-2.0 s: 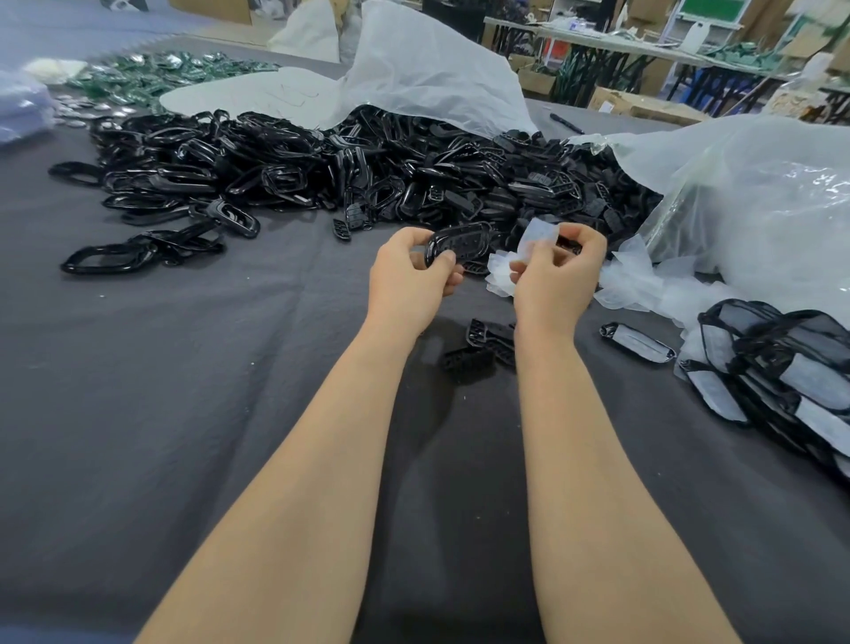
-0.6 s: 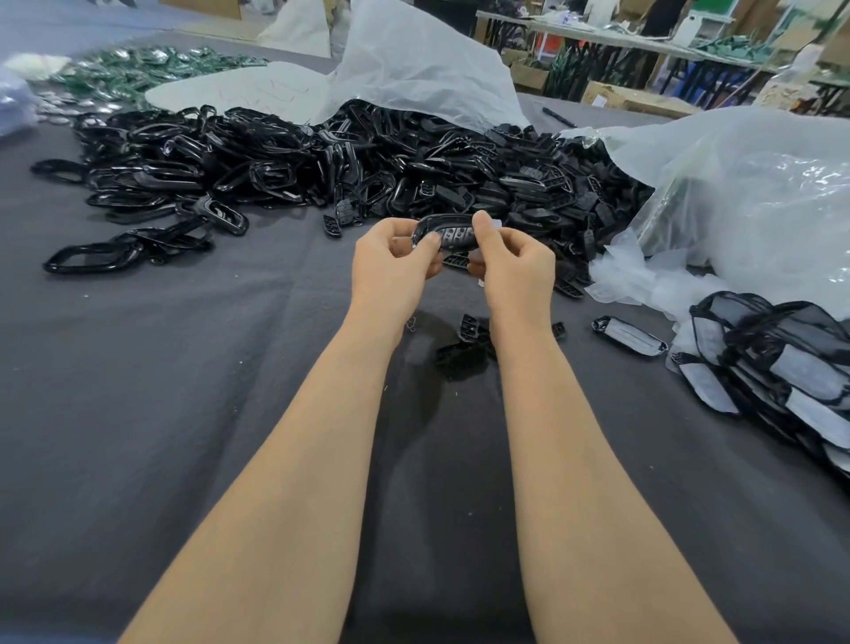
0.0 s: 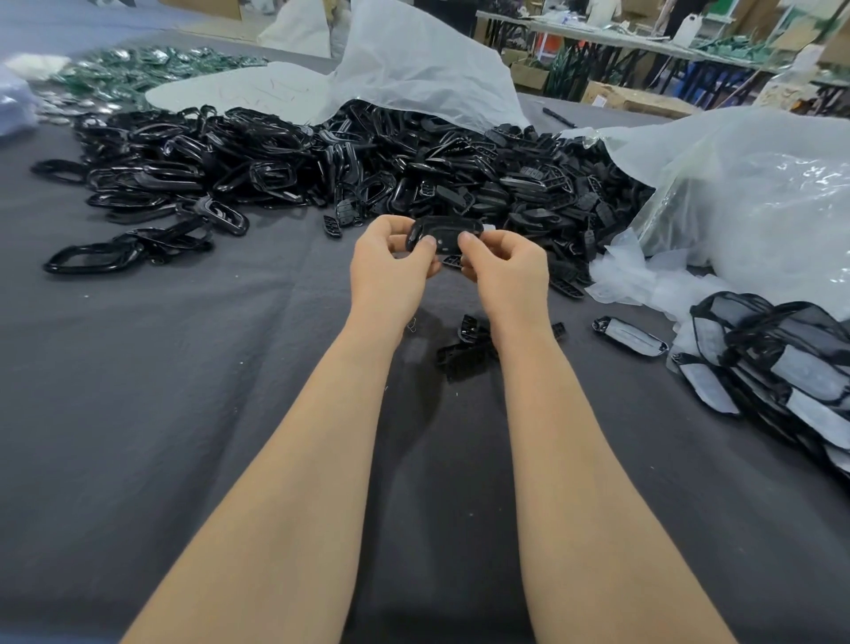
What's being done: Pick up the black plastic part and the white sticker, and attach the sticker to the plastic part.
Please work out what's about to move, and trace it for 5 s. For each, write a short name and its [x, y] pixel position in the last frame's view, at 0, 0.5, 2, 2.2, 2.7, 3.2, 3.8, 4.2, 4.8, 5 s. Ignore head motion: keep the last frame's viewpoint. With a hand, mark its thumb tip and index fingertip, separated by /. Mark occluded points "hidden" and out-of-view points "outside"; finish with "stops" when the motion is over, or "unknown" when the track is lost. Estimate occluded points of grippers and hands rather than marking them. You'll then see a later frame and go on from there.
white translucent sticker: [487, 231] [515, 232] [452, 243] [455, 238] [439, 242] stops
right hand: [462, 235]/[459, 245] [514, 239]/[513, 219] [477, 235]/[469, 234] [483, 235]/[476, 228] [463, 237]/[457, 236] [473, 235]/[481, 231] [466, 241]/[466, 241] [467, 235]/[463, 234] [464, 244]/[457, 243] [466, 243]/[469, 236]

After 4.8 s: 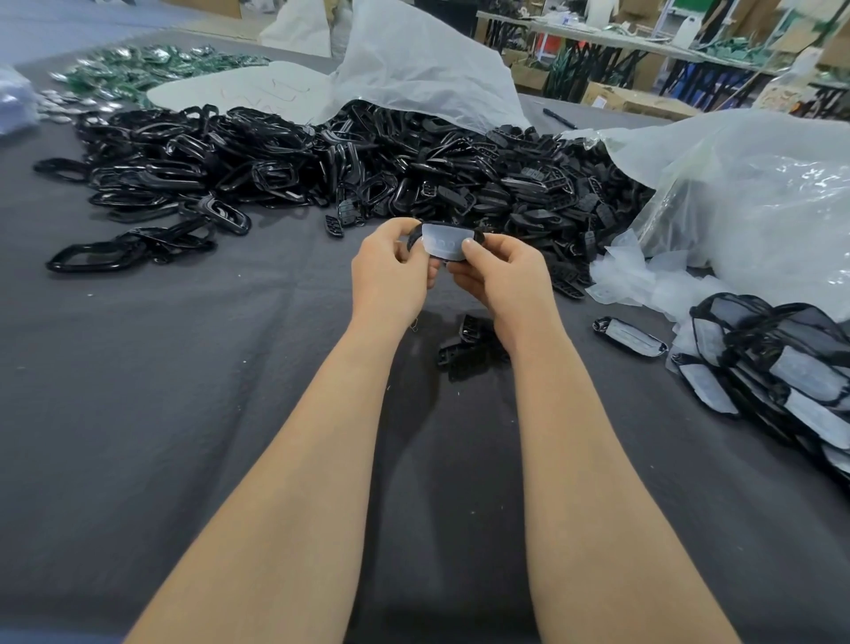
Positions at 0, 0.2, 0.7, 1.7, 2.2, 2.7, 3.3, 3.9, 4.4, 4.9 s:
white translucent sticker: [446, 242] [448, 242] [452, 240] [513, 202] [438, 240] [440, 236] [447, 235] [456, 235] [457, 237] [455, 246]
left hand: [421, 241]/[426, 220] [422, 241]/[431, 226] [425, 243]/[433, 225] [407, 234]/[411, 227] [415, 241]/[425, 226] [413, 233]/[419, 218] [417, 235]/[429, 224] [425, 233]/[438, 223] [423, 235]/[435, 219] [424, 237]/[427, 214]
right hand: [466, 243]/[459, 242] [468, 242]/[471, 236] [471, 241]/[470, 233] [516, 222]/[525, 212] [459, 238]/[458, 233] [463, 238]/[462, 235] [471, 230]/[466, 232] [474, 231]/[481, 233] [472, 238]/[478, 230] [470, 248]/[474, 245]

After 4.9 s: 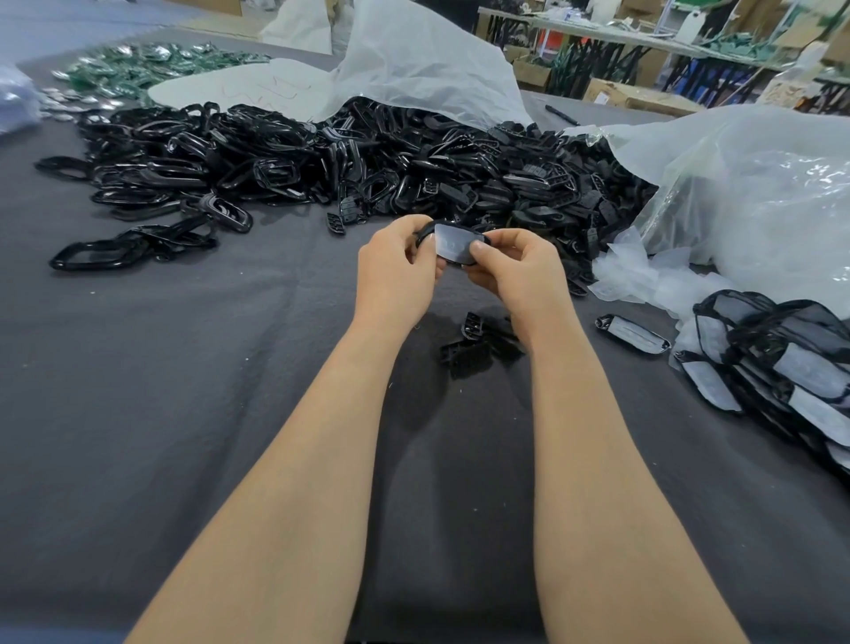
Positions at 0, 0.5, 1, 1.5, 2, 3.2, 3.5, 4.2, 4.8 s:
black oval plastic part: [454, 243] [458, 244] [453, 240] [450, 245] [433, 245] [441, 247] [449, 247] [443, 255] [452, 252]
white translucent sticker: [457, 243] [460, 244] [455, 240] [451, 245] [433, 244] [441, 247] [449, 247] [445, 254] [452, 252]
left hand: [426, 234]/[428, 212] [426, 234]/[430, 215] [433, 237]/[436, 232] [444, 240]/[440, 237] [432, 238]/[435, 235] [438, 237]/[442, 240] [446, 241]/[454, 242] [439, 244]/[447, 247] [447, 246]/[455, 242]
right hand: [472, 245]/[475, 243] [477, 243]/[480, 238] [473, 238]/[476, 229] [472, 243]/[470, 233] [477, 239]/[467, 226] [458, 240]/[458, 239] [463, 249]/[473, 238] [461, 243]/[462, 241] [473, 237]/[471, 236]

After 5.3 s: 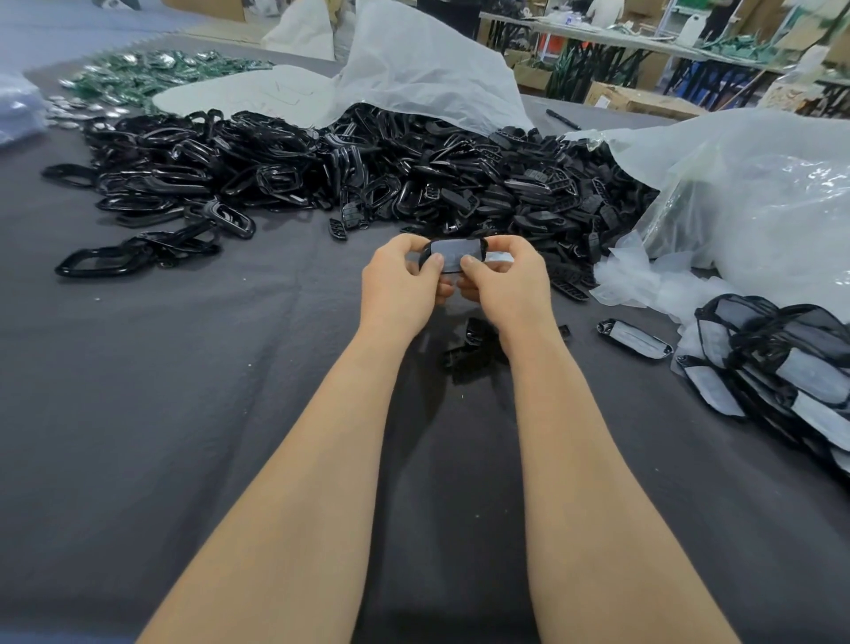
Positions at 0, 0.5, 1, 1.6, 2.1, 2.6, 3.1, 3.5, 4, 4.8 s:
black oval plastic part: [453, 255] [447, 255] [495, 231] [805, 343] [784, 364] stops
white translucent sticker: [454, 255] [448, 255] [497, 231] [809, 344] [786, 364] stops
black oval plastic frame: hidden hidden hidden hidden hidden hidden [351, 207] [405, 213] [412, 248] [417, 244]
small black plastic insert: hidden hidden hidden [466, 265] [466, 265] [466, 265] [466, 265] [465, 265] [463, 264] [465, 242]
left hand: [434, 254]/[435, 242] [427, 260]/[443, 252] [480, 231]/[474, 217] [769, 325]/[755, 305] [628, 238]/[624, 231] [304, 204]/[307, 192] [336, 206]/[326, 194] [372, 198]/[394, 225] [381, 245]/[391, 235] [386, 244]/[393, 231]
right hand: [466, 258]/[479, 243] [460, 266]/[468, 249] [514, 242]/[524, 223] [841, 354]/outside [671, 239]/[674, 237] [357, 234]/[346, 215] [365, 211]/[371, 198] [428, 217]/[413, 200] [498, 266]/[468, 258] [467, 254]/[476, 223]

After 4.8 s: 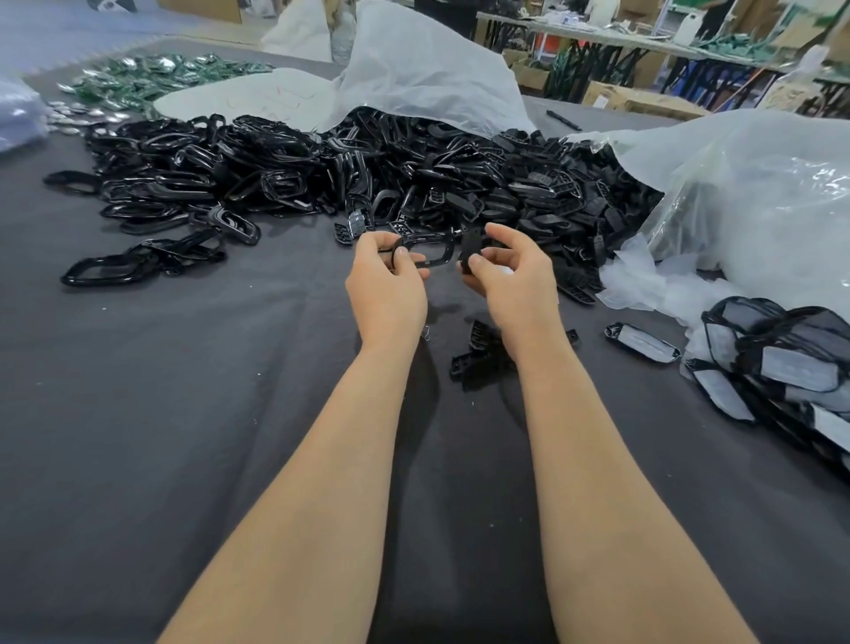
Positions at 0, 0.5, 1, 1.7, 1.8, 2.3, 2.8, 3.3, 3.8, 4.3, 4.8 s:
black oval plastic frame: [424, 250] [428, 250] [434, 248] [432, 250] [433, 251] [453, 254] [455, 258] [442, 258] [444, 258] [441, 256] [426, 248]
small black plastic insert: [471, 247] [469, 248] [475, 248] [460, 245] [450, 248] [455, 255] [456, 258] [445, 258] [447, 258] [445, 256] [429, 248]
bunch of white stickers: [529, 278] [529, 278] [529, 278] [529, 278] [529, 278] [529, 278] [529, 278] [529, 278] [504, 268] [496, 262] [490, 275]
left hand: [393, 250]/[400, 237] [403, 250]/[408, 236] [410, 251]/[415, 234] [410, 247]/[419, 231] [416, 242]/[424, 233] [437, 250]/[437, 241] [444, 250]/[434, 242] [427, 253]/[419, 243] [429, 254]/[423, 245] [426, 255]/[421, 246] [412, 248]/[407, 241]
right hand: [474, 259]/[482, 228] [472, 251]/[470, 237] [494, 250]/[482, 238] [474, 251]/[465, 238] [464, 257]/[458, 248] [472, 250]/[481, 244] [471, 257]/[473, 254] [553, 259]/[549, 247] [525, 265]/[524, 263] [506, 281]/[503, 250] [497, 277]/[497, 259]

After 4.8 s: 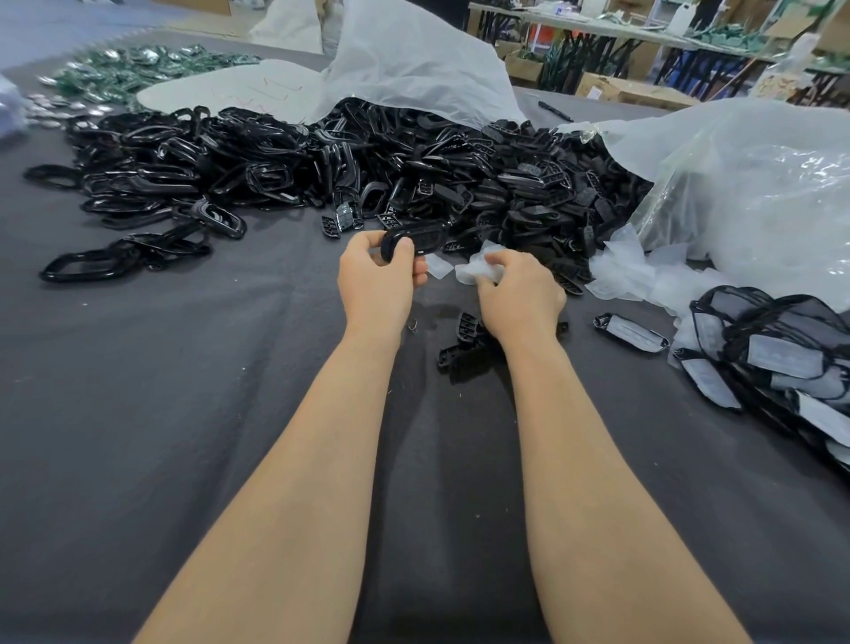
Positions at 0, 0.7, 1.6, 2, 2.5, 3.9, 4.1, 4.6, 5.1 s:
black oval plastic frame: [414, 240] [418, 243] [418, 240] [419, 242] [421, 241] [439, 239] [442, 241] [447, 243] [448, 246]
white translucent sticker: hidden hidden [497, 246] [493, 247] [498, 232] [448, 240] [451, 243] stops
left hand: [400, 240]/[395, 234] [404, 242]/[399, 235] [403, 242]/[399, 235] [403, 242]/[399, 235] [406, 242]/[403, 235] [418, 246]/[419, 225] [421, 247]/[427, 225] [427, 248]/[430, 227] [422, 231]/[431, 226]
right hand: [487, 270]/[487, 251] [494, 277]/[494, 252] [510, 248]/[508, 240] [505, 251]/[493, 237] [511, 227]/[506, 220] [463, 237]/[463, 240] [465, 240]/[467, 241] [464, 244]/[470, 234] [468, 241]/[475, 235]

